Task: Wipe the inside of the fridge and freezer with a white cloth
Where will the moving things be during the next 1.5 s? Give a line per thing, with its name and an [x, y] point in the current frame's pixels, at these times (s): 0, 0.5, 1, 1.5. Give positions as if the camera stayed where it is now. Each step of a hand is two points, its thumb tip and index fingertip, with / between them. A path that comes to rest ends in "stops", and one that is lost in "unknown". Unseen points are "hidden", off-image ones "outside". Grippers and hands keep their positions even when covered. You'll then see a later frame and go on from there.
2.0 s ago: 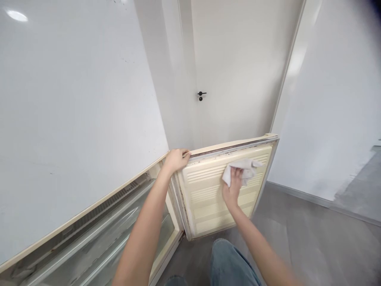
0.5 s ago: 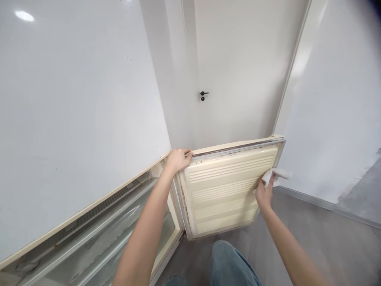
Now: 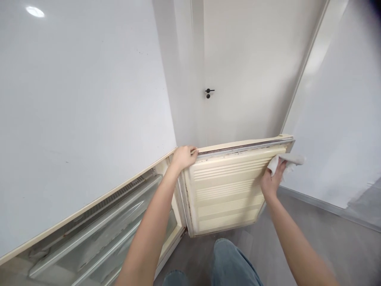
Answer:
white cloth: [285, 163] [266, 182] [208, 197] [197, 179]
right hand: [267, 168]/[279, 158] [250, 184]/[262, 178] [198, 211]/[197, 196] [187, 198]/[182, 185]

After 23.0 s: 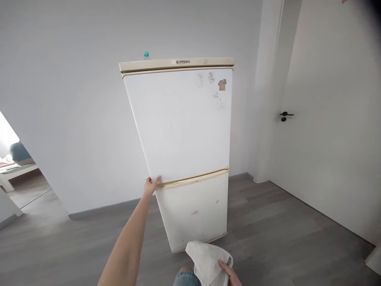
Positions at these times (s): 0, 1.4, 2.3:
left hand: [159, 176]/[155, 177] [160, 181]/[166, 181] [164, 189]/[168, 188]

